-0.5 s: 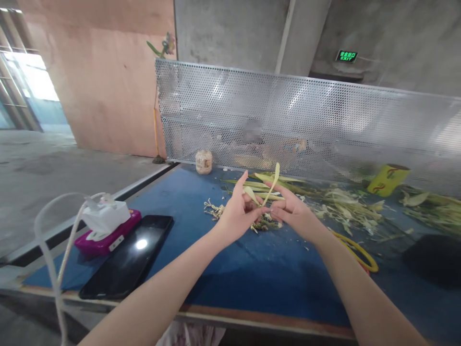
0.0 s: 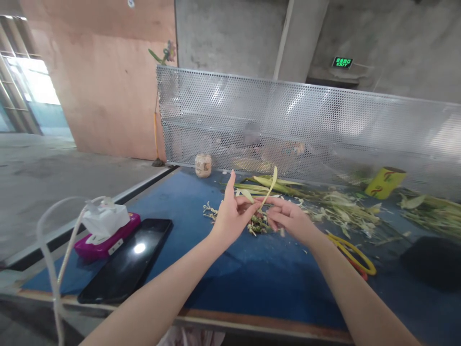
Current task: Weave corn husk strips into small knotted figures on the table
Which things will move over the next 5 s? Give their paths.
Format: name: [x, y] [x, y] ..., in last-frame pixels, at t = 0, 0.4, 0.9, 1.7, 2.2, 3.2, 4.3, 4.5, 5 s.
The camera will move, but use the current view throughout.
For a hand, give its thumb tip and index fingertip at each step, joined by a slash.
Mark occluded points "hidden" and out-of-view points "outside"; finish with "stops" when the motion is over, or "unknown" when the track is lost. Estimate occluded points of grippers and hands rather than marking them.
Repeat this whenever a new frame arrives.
left hand: [258, 203]/[230, 173] [258, 203]/[237, 174] [257, 202]/[234, 175] [255, 201]/[230, 179] [265, 212]/[246, 183] [256, 202]/[232, 187] [259, 208]/[237, 182] [260, 206]/[238, 181] [256, 203]/[245, 186]
right hand: [265, 211]/[253, 200] [259, 208]/[255, 208] [254, 209]/[254, 209] [267, 203]/[261, 202] [266, 205]/[263, 207] [266, 203]/[262, 207] [269, 202]/[267, 202] [270, 203]/[264, 204] [263, 206]/[261, 213]

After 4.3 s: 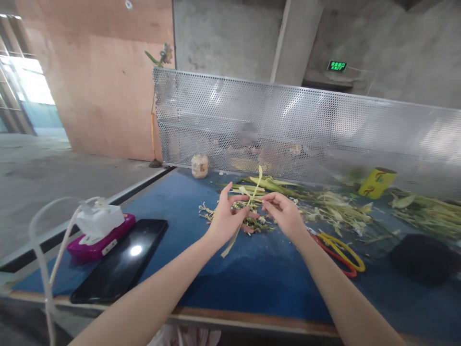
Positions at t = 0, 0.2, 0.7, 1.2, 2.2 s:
left hand: [253, 208]/[232, 182] [254, 206]/[233, 182] [250, 203]/[240, 187] [251, 204]/[238, 186] [256, 205]/[245, 189]
right hand: [262, 202]/[261, 202] [263, 203]/[258, 204] [256, 206]/[254, 213] [256, 208]/[253, 213] [253, 209]/[254, 228]

